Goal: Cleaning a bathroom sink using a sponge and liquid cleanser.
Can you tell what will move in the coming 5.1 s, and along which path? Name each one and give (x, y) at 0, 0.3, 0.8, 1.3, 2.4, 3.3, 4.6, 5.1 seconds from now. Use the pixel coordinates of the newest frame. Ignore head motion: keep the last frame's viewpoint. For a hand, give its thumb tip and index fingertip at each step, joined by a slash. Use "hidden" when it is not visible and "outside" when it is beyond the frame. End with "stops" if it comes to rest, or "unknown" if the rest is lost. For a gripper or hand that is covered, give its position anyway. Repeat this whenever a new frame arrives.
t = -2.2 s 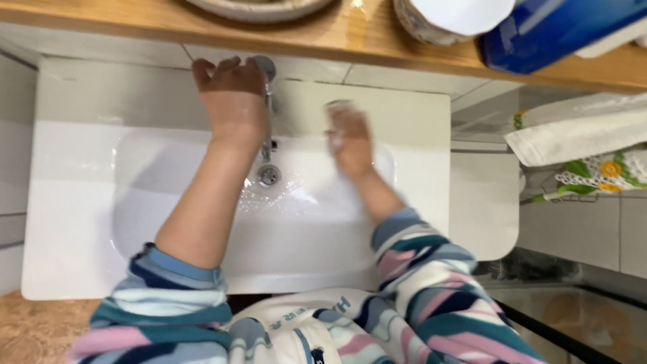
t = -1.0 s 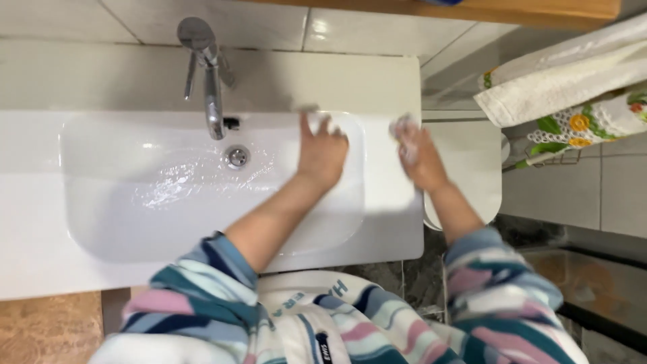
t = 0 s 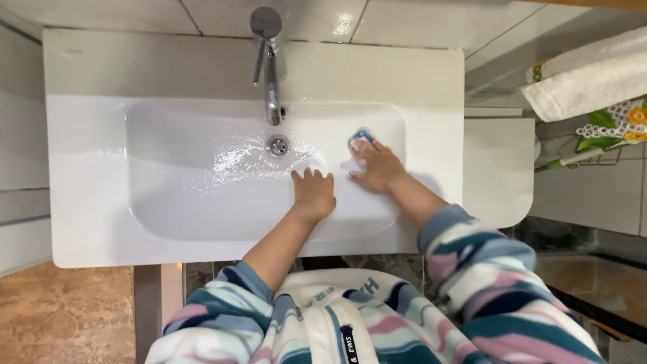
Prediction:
blue and yellow sponge: (361, 142) (345, 139) (351, 132) (325, 120) (331, 118) (396, 126) (368, 219) (420, 203)
left hand: (327, 199)/(327, 179) (313, 204)/(315, 187) (299, 215)/(296, 204) (300, 215)/(293, 210) (297, 214)/(290, 212) (288, 216)/(286, 217) (294, 211)/(292, 204) (277, 215)/(278, 207)
right hand: (356, 176)/(360, 143) (337, 163)/(346, 131) (322, 151)/(345, 122) (341, 129)/(324, 119) (347, 125)/(332, 116) (376, 166)/(383, 132) (368, 235)/(364, 222) (401, 224)/(398, 207)

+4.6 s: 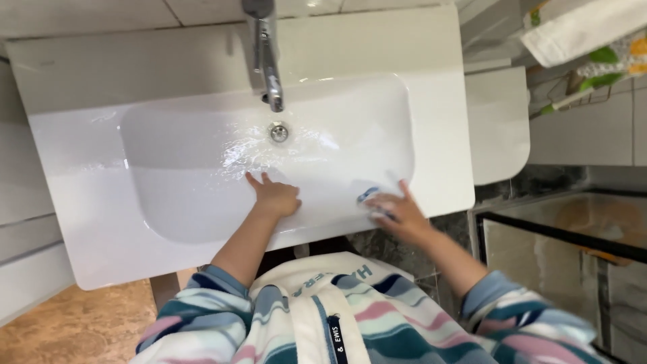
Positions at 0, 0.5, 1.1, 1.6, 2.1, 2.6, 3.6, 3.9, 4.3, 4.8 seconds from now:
blue and yellow sponge: (372, 200) (421, 176) (279, 160) (245, 173) (285, 149) (283, 128) (265, 172) stops
left hand: (295, 205)/(292, 198) (279, 211)/(279, 203) (210, 234)/(198, 234) (218, 211)/(212, 192) (216, 214)/(214, 190) (218, 218)/(216, 190) (212, 222)/(212, 204) (214, 221)/(211, 202) (215, 217)/(212, 202) (219, 213)/(215, 200)
right hand: (375, 216)/(368, 204) (406, 200)/(399, 183) (288, 174)/(279, 164) (250, 202)/(253, 165) (270, 185)/(279, 146) (262, 168)/(272, 128) (254, 194)/(262, 152) (250, 193)/(260, 150) (247, 187)/(263, 146) (248, 186)/(261, 147)

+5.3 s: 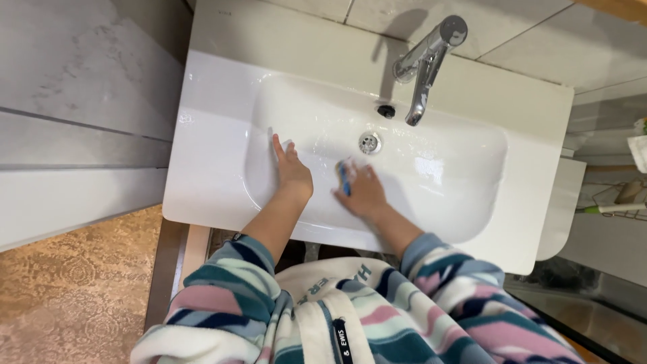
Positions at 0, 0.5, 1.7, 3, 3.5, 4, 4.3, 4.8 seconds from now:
blue and yellow sponge: (346, 177) (367, 169) (347, 129) (413, 119) (522, 99) (440, 96) (403, 103) (375, 44)
right hand: (335, 187)/(350, 159) (354, 182)/(374, 152) (351, 131)/(384, 118) (399, 118)/(397, 115) (484, 87)/(519, 85) (427, 122)/(423, 95) (389, 118)/(400, 90) (358, 38)/(390, 43)

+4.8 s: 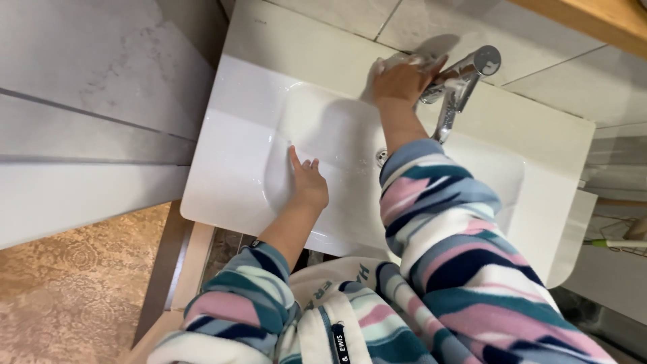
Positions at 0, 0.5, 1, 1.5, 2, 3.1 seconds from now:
blue and yellow sponge: (398, 67) (349, 54) (272, 18) (308, 16) (314, 33) (270, 101)
left hand: (315, 201)/(314, 182) (316, 193)/(314, 164) (252, 203)/(223, 171) (243, 211)/(219, 181) (242, 211)/(216, 181) (249, 237)/(204, 193)
right hand: (383, 59)/(413, 67) (329, 75)/(346, 52) (278, 40)/(261, 9) (273, 30)/outside (315, 57)/(307, 32) (290, 110)/(274, 103)

